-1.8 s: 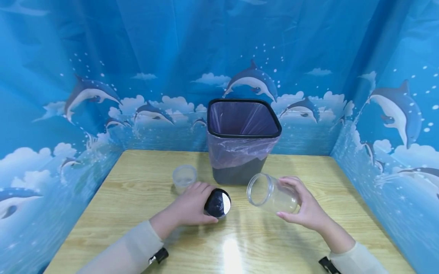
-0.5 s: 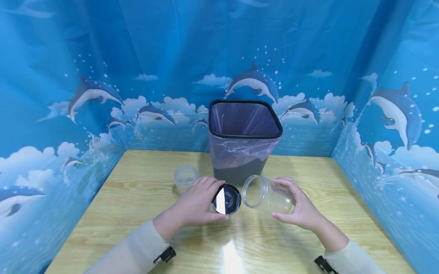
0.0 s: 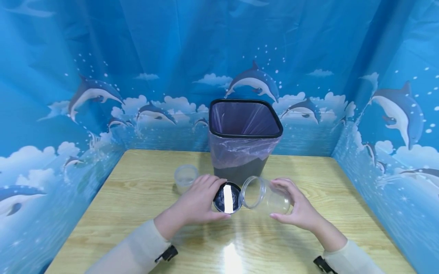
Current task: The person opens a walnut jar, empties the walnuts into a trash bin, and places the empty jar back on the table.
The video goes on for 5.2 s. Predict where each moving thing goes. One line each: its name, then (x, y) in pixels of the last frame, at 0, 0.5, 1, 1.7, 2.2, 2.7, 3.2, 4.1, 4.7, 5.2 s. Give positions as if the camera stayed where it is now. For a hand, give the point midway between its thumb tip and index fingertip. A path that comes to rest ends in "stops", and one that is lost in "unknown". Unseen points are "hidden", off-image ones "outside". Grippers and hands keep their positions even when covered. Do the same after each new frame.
clear plastic jar: (266, 196) (266, 197) (264, 199) (262, 200) stops
black jar lid: (227, 198) (227, 197) (228, 197) (232, 196) (236, 198) (239, 199) (240, 200) stops
left hand: (228, 197) (228, 197) (230, 196) (236, 196) (240, 197) (244, 200) (246, 201) (249, 199) (247, 196) (244, 194)
right hand: (272, 199) (271, 200) (269, 201) (266, 202) (264, 203) stops

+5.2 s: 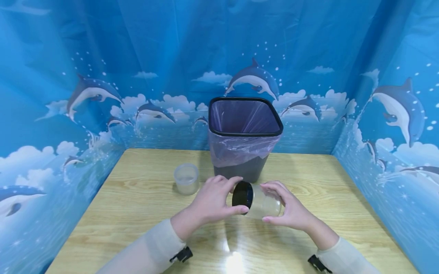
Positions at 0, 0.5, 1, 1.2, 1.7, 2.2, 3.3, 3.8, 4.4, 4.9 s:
left hand: (244, 193) (246, 194) (247, 198) (247, 200) (245, 204) (247, 195) (247, 197) (246, 190) (246, 193) (248, 195)

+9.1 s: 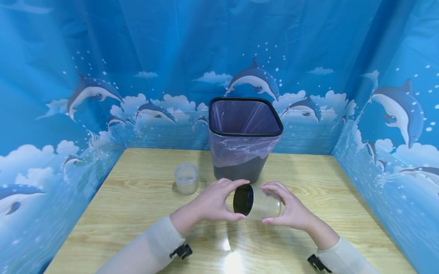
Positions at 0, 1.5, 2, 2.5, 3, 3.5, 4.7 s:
clear plastic jar: (262, 202) (260, 204) (260, 203) (258, 205) (260, 203) (264, 199) (279, 191)
black jar lid: (244, 199) (243, 200) (243, 200) (242, 200) (245, 198) (250, 192) (267, 180)
left hand: (246, 200) (247, 199) (246, 199) (246, 200) (246, 198) (240, 192) (229, 187)
right hand: (262, 205) (259, 204) (257, 204) (255, 205) (257, 204) (263, 200) (279, 190)

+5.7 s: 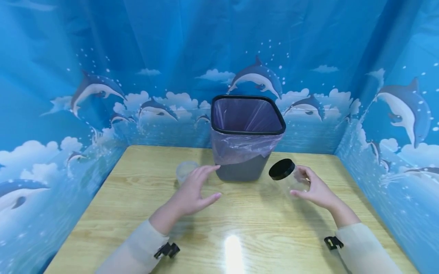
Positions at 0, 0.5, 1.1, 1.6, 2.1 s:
left hand: (219, 180) (213, 176) (206, 173) (201, 172) unknown

